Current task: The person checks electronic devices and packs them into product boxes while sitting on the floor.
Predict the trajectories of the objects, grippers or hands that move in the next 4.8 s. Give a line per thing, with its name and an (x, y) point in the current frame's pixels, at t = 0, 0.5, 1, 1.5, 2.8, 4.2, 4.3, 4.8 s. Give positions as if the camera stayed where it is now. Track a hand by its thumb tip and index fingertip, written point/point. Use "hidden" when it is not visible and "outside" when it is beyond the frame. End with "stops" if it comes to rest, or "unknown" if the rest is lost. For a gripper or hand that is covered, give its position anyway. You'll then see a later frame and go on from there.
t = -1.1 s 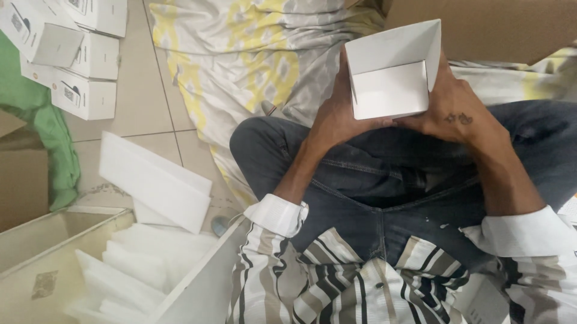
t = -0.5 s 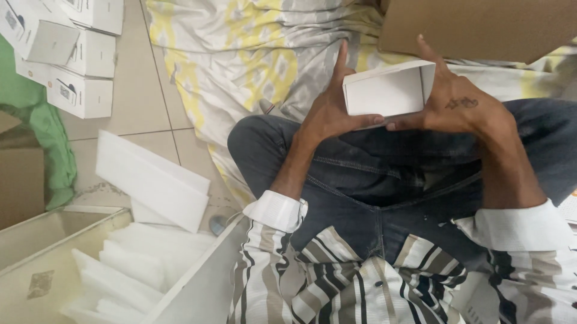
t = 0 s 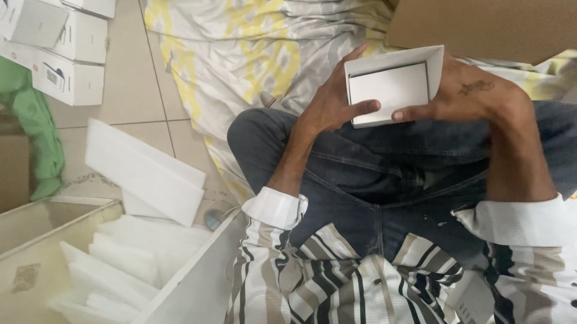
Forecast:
white product box: (391, 88) (401, 89) (391, 103) (391, 98) (86, 87) stops
white product box: hidden hidden hidden hidden hidden outside outside (362, 126)
left hand: (380, 109)/(359, 44) (388, 108)/(363, 58) (365, 143)/(367, 69) (355, 119)/(340, 65) (156, 35)/(120, 17) outside outside (342, 109)/(332, 85)
right hand: (400, 120)/(410, 66) (408, 106)/(422, 77) (401, 139)/(415, 70) (398, 126)/(407, 75) (323, 119)/(341, 84) outside outside (382, 156)/(389, 127)

